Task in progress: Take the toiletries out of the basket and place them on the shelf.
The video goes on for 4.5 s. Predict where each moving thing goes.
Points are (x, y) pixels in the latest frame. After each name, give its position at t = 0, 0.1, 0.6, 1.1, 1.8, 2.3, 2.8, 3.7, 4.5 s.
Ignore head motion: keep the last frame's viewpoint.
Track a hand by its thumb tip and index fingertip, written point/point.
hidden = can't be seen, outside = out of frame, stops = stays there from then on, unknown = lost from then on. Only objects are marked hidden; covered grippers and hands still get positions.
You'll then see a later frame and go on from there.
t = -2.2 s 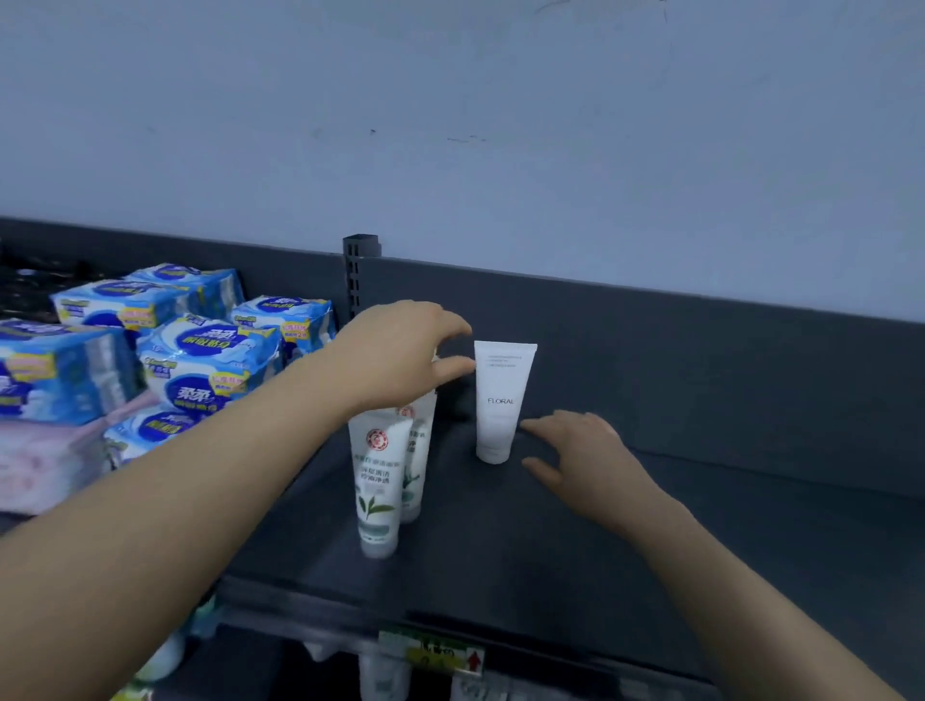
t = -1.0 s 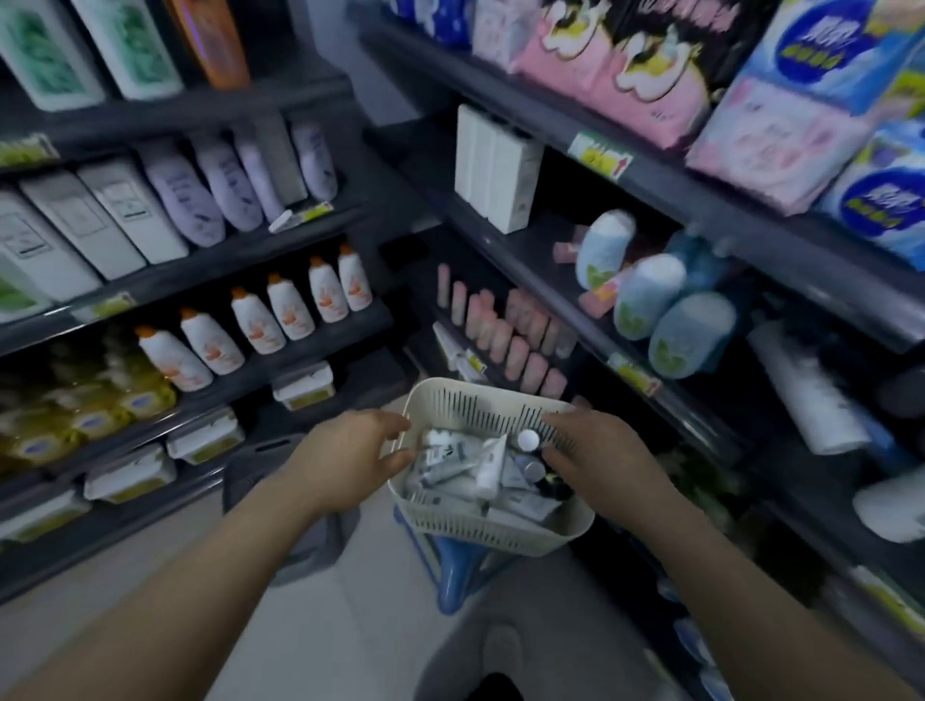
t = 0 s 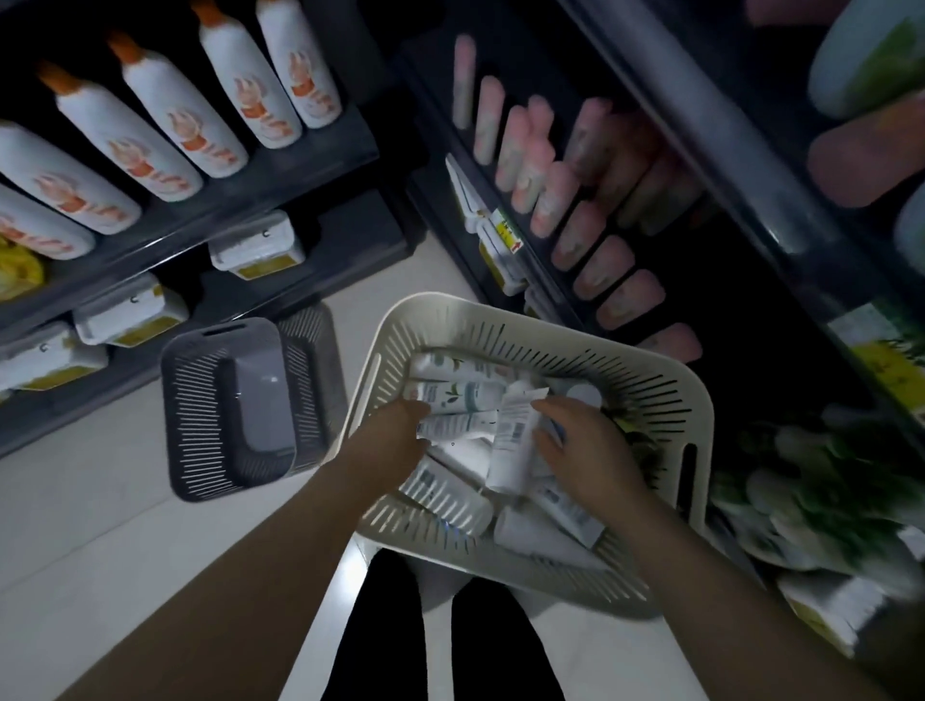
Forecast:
white tube with green leaf print: (457, 425) (457, 425) (470, 399) (341, 378) (322, 316) hidden hidden hidden hidden
white Floral tube: (445, 496) (445, 496) (445, 496) (419, 476) (468, 395) hidden hidden hidden hidden
left hand: (426, 433)/(427, 395) (440, 430)/(439, 388) (441, 405)/(450, 395) (337, 381)/(349, 359) (317, 303)/(335, 286) unknown
right hand: (536, 428)/(532, 400) (535, 430)/(529, 402) (530, 433)/(523, 415) (426, 474)/(437, 457) (465, 408)/(487, 376) unknown

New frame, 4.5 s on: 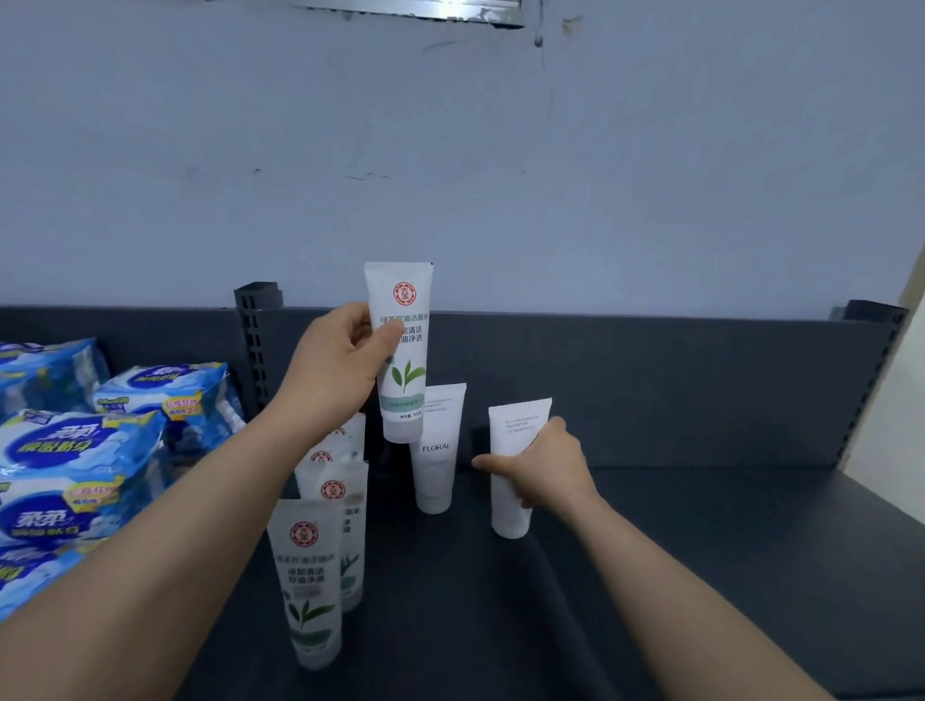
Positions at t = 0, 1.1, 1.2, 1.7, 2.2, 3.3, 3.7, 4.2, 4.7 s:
white tube with green leaf print: (400, 350) (372, 349) (370, 353) (428, 372) (449, 426) (421, 451) (408, 455) stops
white Floral tube: (438, 449) (431, 448) (430, 450) (526, 483) (552, 481) (541, 480) stops
left hand: (399, 319)/(407, 313) (368, 318)/(375, 311) (363, 321)/(371, 314) (423, 347)/(423, 325) (447, 390)/(443, 377) (428, 408)/(424, 386) (443, 386)/(443, 352) (303, 580)/(300, 502) unknown
right hand: (471, 462)/(532, 441) (449, 404)/(447, 379) (452, 409)/(446, 396) (546, 428)/(546, 428) (558, 415)/(556, 404) (506, 397)/(508, 359) (492, 407)/(495, 360) (411, 565)/(403, 475) outside

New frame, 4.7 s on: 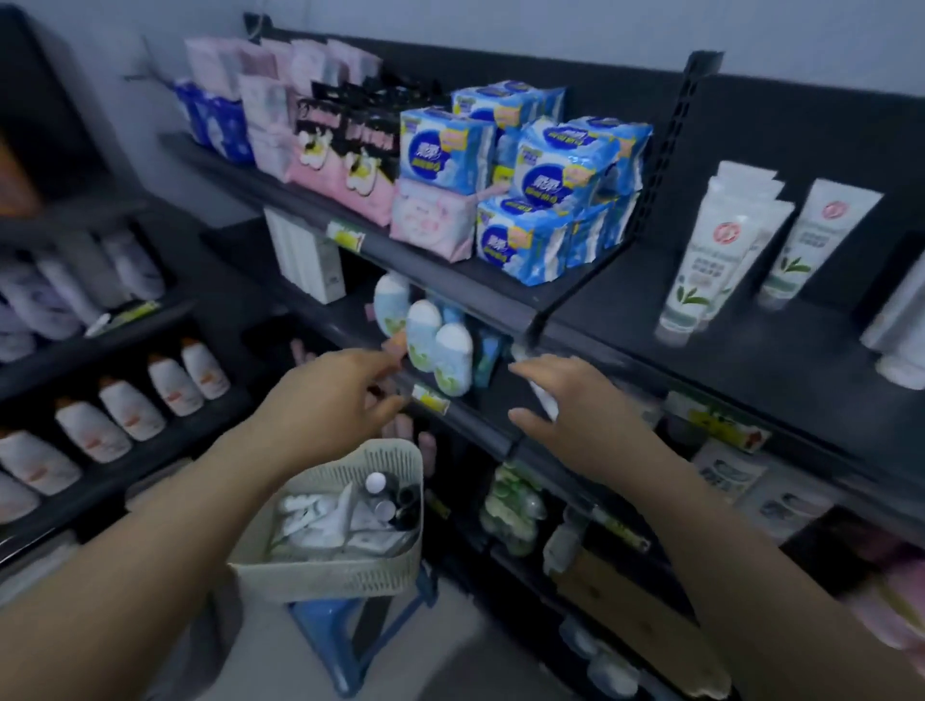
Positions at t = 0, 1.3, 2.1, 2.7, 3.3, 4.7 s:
white tube with green leaf print: hidden (344, 493) (270, 453) (220, 496) (227, 439) (717, 338)
white tube with green leaf print: hidden (330, 468) (330, 468) (320, 486) (308, 423) outside
left hand: (406, 397)/(406, 365) (339, 497)/(339, 481) (288, 447)/(280, 428) (241, 470)/(233, 459) (233, 439)/(236, 414) (716, 296)/(711, 287)
right hand: (506, 406)/(507, 360) (369, 463)/(372, 460) (336, 461)/(335, 453) (329, 482)/(326, 477) (309, 433)/(312, 421) outside

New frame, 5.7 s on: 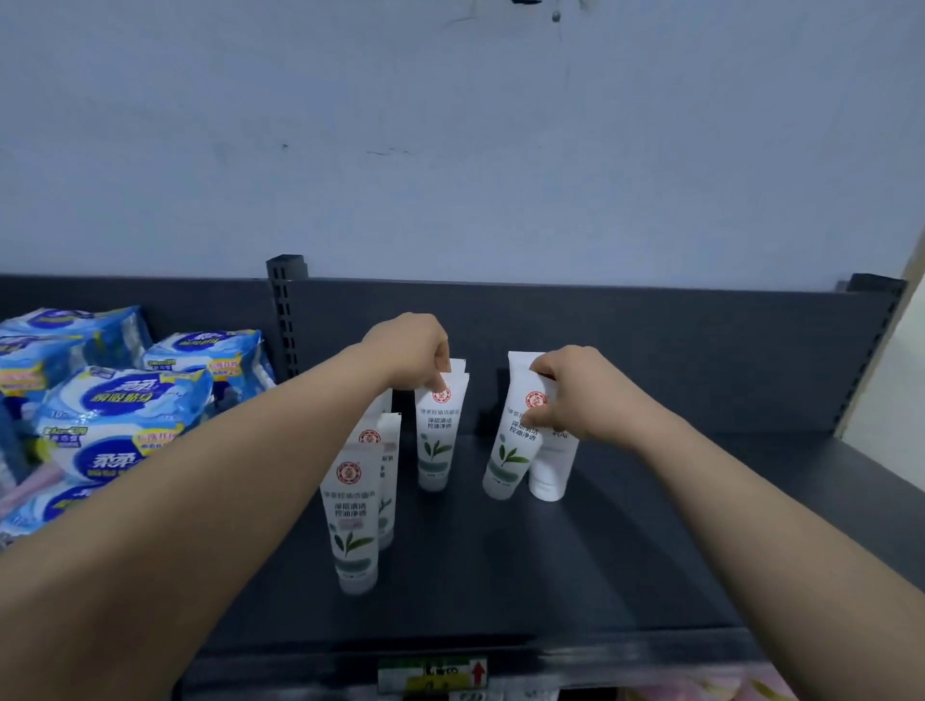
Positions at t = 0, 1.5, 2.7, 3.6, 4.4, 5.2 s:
white tube with green leaf print: (520, 432) (445, 450) hidden hidden hidden hidden
left hand: (450, 390)/(445, 371) (405, 351)/(399, 344) outside outside outside outside
right hand: (525, 421)/(562, 400) (456, 405)/(458, 359) outside outside outside outside

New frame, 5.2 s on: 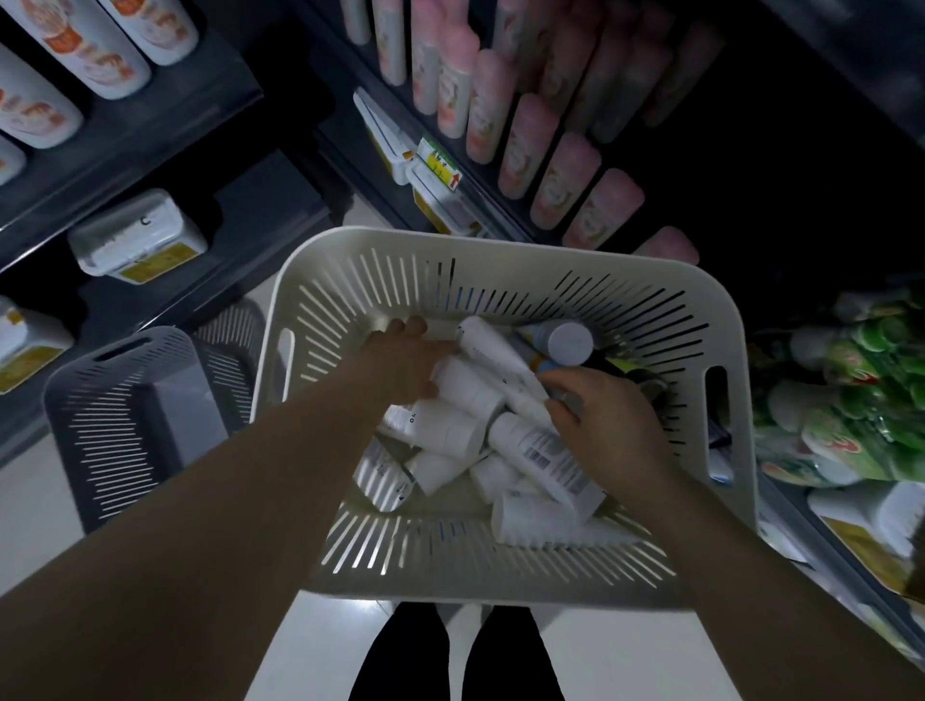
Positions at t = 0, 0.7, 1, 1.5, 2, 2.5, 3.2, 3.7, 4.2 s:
white Floral tube: (461, 386) (420, 371) (396, 410) (344, 415) (319, 422) (360, 353) (358, 361) (431, 260) hidden
white Floral tube: (502, 360) (495, 361) (496, 369) (469, 353) (498, 357) (476, 354) (495, 386) (736, 289) hidden
left hand: (436, 387)/(457, 338) (397, 363)/(410, 315) (376, 377)/(384, 307) (334, 362)/(325, 333) (309, 327)/(318, 278) (359, 283)/(369, 236) (361, 295)/(374, 249) (487, 80)/(480, 54) unknown
right hand: (549, 395)/(540, 370) (529, 390)/(523, 383) (540, 415)/(536, 388) (524, 377)/(515, 391) (450, 403)/(440, 403) (469, 361)/(488, 334) (467, 374)/(486, 361) (794, 214)/(853, 251) unknown

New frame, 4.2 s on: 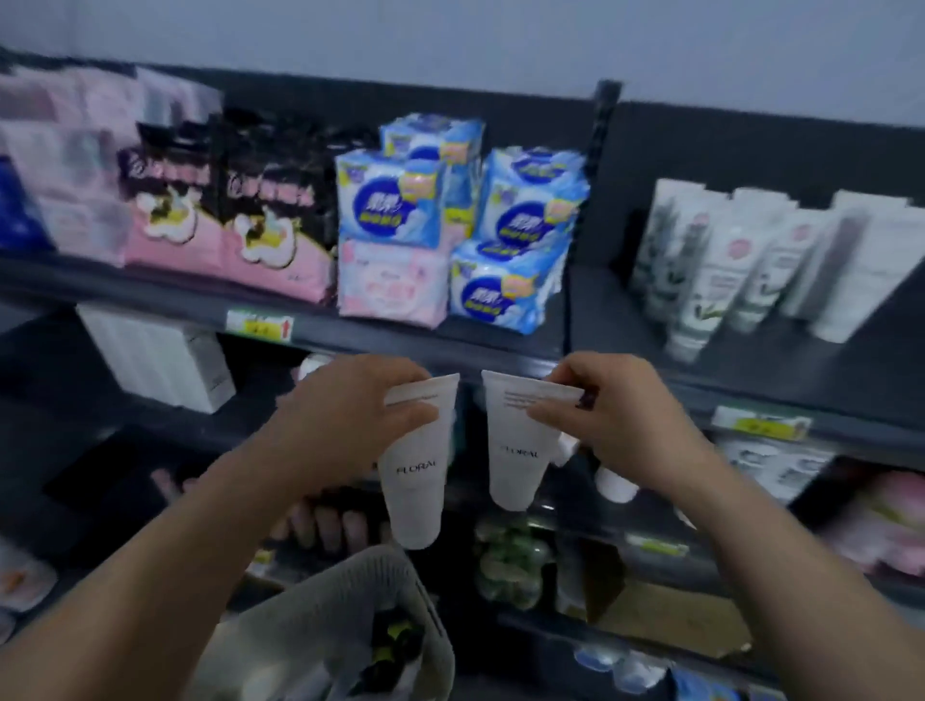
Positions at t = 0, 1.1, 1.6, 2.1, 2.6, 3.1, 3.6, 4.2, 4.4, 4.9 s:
white Floral tube: (418, 461) outside (913, 295) outside outside outside hidden hidden hidden hidden
white Floral tube: (522, 439) outside outside outside outside outside hidden hidden hidden hidden
left hand: (441, 404)/(434, 398) outside outside outside outside (828, 343)/(758, 319) (391, 587)/(358, 566) outside/(218, 688) outside outside/(373, 668)
right hand: (529, 407)/(546, 409) outside outside outside outside (859, 356)/(844, 307) (493, 523)/(473, 491) (362, 629)/(348, 618) (384, 647)/(366, 636) (399, 642)/(379, 637)

